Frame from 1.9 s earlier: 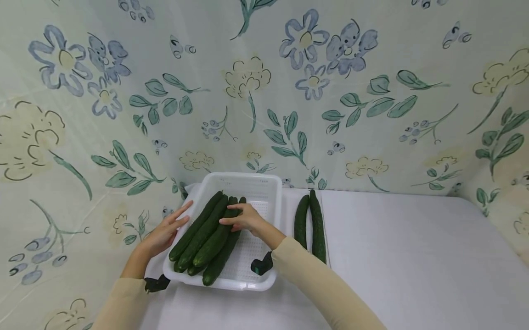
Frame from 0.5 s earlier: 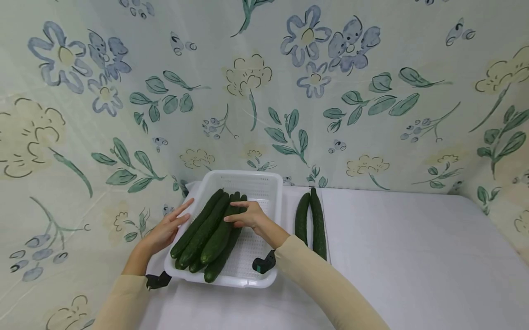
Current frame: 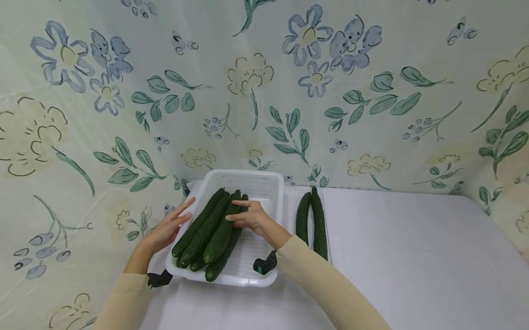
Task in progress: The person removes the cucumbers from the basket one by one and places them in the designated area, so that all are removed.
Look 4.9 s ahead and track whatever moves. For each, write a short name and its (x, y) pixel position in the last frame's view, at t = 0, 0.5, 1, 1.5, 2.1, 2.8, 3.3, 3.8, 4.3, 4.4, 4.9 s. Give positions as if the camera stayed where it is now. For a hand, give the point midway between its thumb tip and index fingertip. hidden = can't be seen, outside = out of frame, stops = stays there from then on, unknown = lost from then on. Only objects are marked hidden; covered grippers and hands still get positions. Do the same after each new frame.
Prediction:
short thick green cucumber: (222, 232) (224, 231) (227, 228) (235, 219) (252, 212) (278, 215) (290, 218) (305, 222) (318, 226) (320, 227) (331, 230)
right hand: (233, 210) (234, 208) (238, 204) (246, 196) (263, 190) (286, 192) (298, 194) (311, 198) (322, 202) (324, 202) (333, 208)

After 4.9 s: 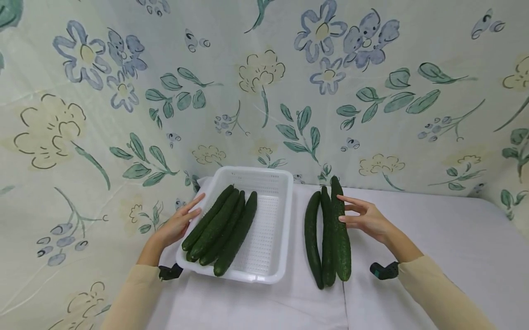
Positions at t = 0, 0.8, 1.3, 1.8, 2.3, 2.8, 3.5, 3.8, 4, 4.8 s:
short thick green cucumber: (341, 230) (351, 237) (353, 238) (354, 237) (352, 237) stops
right hand: (344, 208) (355, 216) (356, 217) (356, 217) (355, 216) (351, 217) (354, 210) (357, 204) (355, 200) (325, 181)

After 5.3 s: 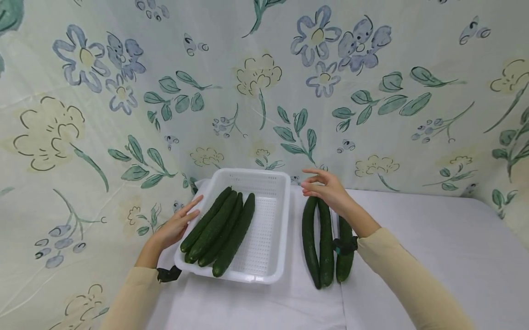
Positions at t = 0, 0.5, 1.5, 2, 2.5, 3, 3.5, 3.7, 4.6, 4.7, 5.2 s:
right hand: (307, 177) (289, 178) (257, 188) (248, 195) (247, 205) (245, 211) (244, 216) stops

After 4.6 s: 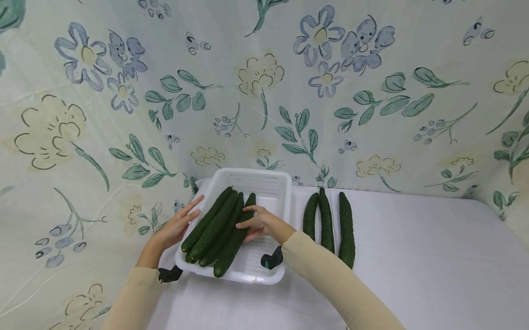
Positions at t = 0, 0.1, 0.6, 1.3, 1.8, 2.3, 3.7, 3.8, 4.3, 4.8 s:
long dark green cucumber: (237, 236) (237, 236) (238, 235) (234, 232) (237, 227) (243, 222) (295, 219) (298, 220) (312, 223) (324, 227)
right hand: (243, 219) (243, 219) (243, 217) (243, 212) (247, 206) (254, 199) (302, 191) (305, 192) (317, 195) (329, 198)

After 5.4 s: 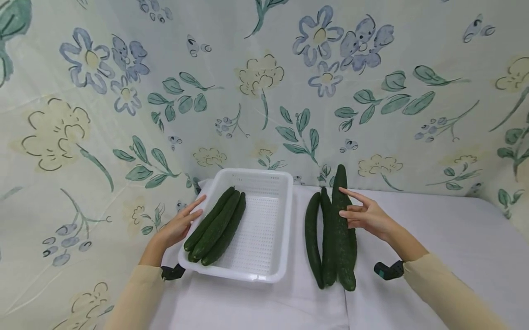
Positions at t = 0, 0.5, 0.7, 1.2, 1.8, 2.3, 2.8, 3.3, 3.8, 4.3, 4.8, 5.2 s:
long dark green cucumber: (341, 229) (356, 233) (362, 235) (371, 241) (377, 242) (376, 242) (377, 241) (376, 238) (373, 238) (371, 238) (365, 243) (365, 243)
right hand: (346, 201) (359, 207) (364, 209) (376, 216) (383, 218) (383, 219) (380, 220) (376, 223) (372, 223) (371, 222) (375, 219) (375, 210)

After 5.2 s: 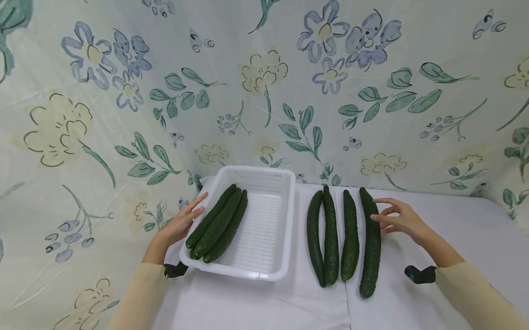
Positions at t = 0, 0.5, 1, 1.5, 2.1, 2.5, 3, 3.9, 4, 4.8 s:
right hand: (378, 209) (362, 197) (342, 189) (322, 183) (297, 182) (281, 183) (258, 189) (235, 196) (234, 196) (230, 202)

